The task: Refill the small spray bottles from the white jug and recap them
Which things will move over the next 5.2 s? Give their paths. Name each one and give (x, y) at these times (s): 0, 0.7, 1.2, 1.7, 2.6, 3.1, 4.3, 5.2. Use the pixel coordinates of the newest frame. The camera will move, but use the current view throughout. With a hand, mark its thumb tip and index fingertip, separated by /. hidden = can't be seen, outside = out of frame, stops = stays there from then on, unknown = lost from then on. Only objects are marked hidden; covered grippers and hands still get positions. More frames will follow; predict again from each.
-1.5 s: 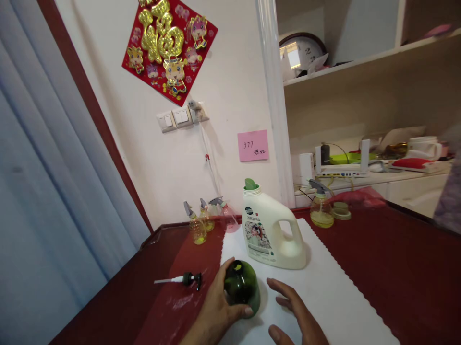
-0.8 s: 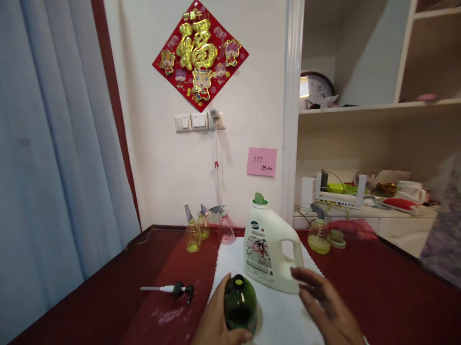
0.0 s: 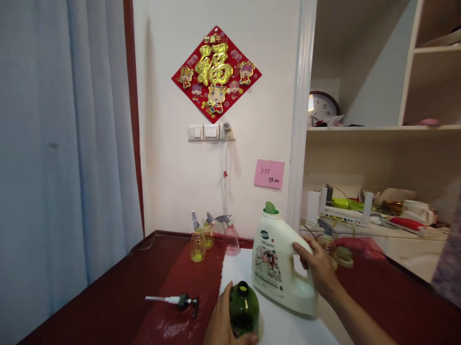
white detergent jug with green spout: (281, 264) (321, 299) (338, 297) (340, 287) (342, 280) (344, 281) (347, 278) (353, 277)
left hand: (247, 341)/(230, 283) (246, 344)/(231, 284) outside/(231, 286) stops
right hand: (293, 240)/(295, 238) (321, 296)/(315, 271) (312, 306)/(306, 277) (308, 298)/(299, 268) (307, 294)/(299, 264) (310, 293)/(298, 267) (312, 291)/(301, 265) (314, 292)/(304, 263)

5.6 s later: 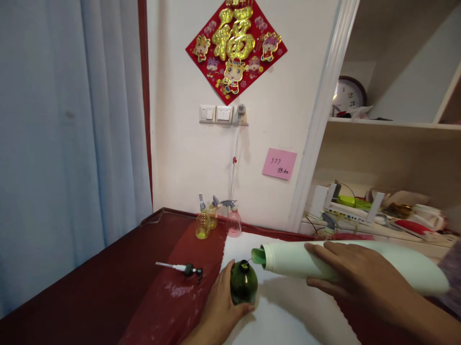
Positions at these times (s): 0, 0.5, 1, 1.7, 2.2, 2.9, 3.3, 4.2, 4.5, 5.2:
white detergent jug with green spout: (352, 265) (351, 265) (351, 264) (352, 263) (352, 263) (353, 264) (352, 264) (351, 264) (348, 266) (301, 249)
right hand: (314, 274)/(307, 249) (313, 274)/(307, 250) (313, 275)/(307, 250) (313, 274)/(307, 250) (314, 274)/(308, 250) (315, 273)/(309, 251) (312, 272)/(308, 252) (313, 277)/(309, 253) (313, 274)/(306, 252) (309, 232)/(315, 228)

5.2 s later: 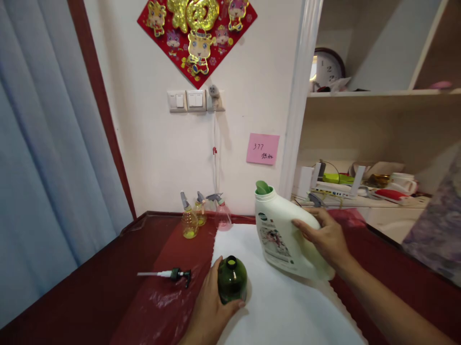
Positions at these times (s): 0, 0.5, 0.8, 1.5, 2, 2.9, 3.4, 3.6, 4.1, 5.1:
white detergent jug with green spout: (288, 237) (273, 232) stops
dark green bottle: (232, 280) (231, 279) (233, 283) (232, 282) (231, 281) (232, 283) (230, 285) (232, 285) (234, 285) (337, 233)
black pump head with white tube: (175, 275) (175, 275) (175, 275) (178, 276) (196, 218) (227, 254) (227, 257) (231, 258) (235, 257) (342, 216)
left hand: (238, 299)/(220, 259) (235, 299)/(216, 257) (227, 280)/(211, 252) (173, 281)/(187, 270) (197, 220)/(190, 210) (234, 258)/(230, 249) (232, 262)/(227, 250) (234, 268)/(228, 251) (235, 282)/(222, 254) (213, 265)/(212, 249)
right hand: (293, 218)/(300, 213) (287, 221)/(292, 216) (292, 231)/(297, 223) (235, 302)/(238, 258) (234, 303)/(237, 258) (234, 304)/(236, 256) (241, 286)/(246, 250) (241, 264)/(239, 237) (226, 270)/(230, 246) (236, 275)/(241, 245)

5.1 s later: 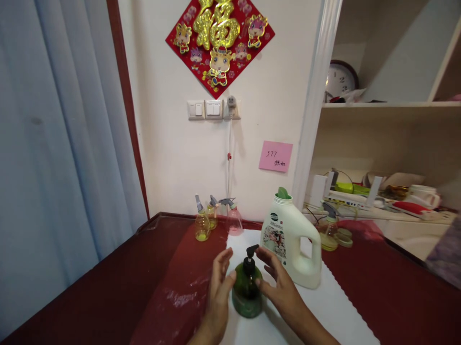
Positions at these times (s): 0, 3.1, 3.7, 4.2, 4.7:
yellow translucent spray bottle: (202, 226) (201, 226) (196, 230) (244, 267) (254, 278)
gray trigger spray head with tube: (199, 203) (198, 204) (193, 206) (237, 230) (251, 238)
left hand: (232, 267)/(228, 251) (204, 224)/(191, 215) (207, 227)/(196, 219) (257, 273)/(241, 245) (269, 291)/(251, 254)

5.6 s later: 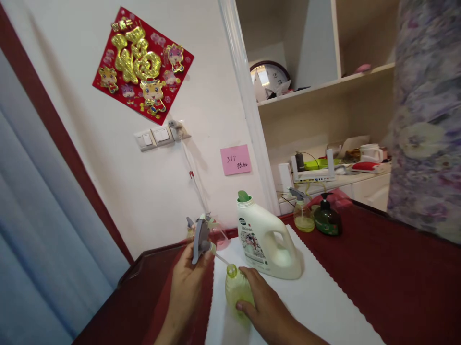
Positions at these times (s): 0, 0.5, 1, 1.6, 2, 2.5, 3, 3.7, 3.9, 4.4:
white detergent jug with green spout: (264, 241) (264, 241) (264, 241) (265, 246) (264, 245) (269, 238) (297, 263) (305, 258) (302, 257) (303, 251)
yellow translucent spray bottle: (238, 292) (240, 294) (244, 296) stops
gray trigger spray head with tube: (202, 241) (170, 242) (173, 267) (202, 300) (204, 302) (200, 304) (196, 309) stops
left hand: (211, 248)/(207, 237) (179, 246)/(175, 235) (168, 282)/(177, 264) (188, 307)/(201, 300) (189, 310)/(202, 303) (203, 311)/(208, 283) (248, 317)/(233, 274) (247, 320)/(234, 274) stops
right hand: (244, 307)/(237, 270) (245, 305)/(239, 269) (283, 265)/(279, 239) (281, 232)/(280, 224) (268, 229)/(272, 222) (270, 219)/(279, 212) (287, 249)/(288, 231) (289, 263)/(278, 237) (288, 266)/(278, 238) (288, 267)/(275, 242)

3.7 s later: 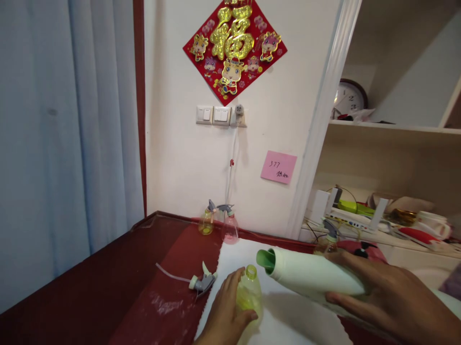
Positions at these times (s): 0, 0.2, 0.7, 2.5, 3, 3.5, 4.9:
white detergent jug with green spout: (357, 297) (355, 294) (358, 288) (358, 280) (359, 280) (365, 278) (374, 275)
right hand: (330, 291)/(322, 260) (330, 295)/(322, 261) (327, 295)/(318, 263) (330, 291)/(317, 264) (330, 286)/(319, 264) (336, 283)/(322, 263) (353, 285)/(333, 264)

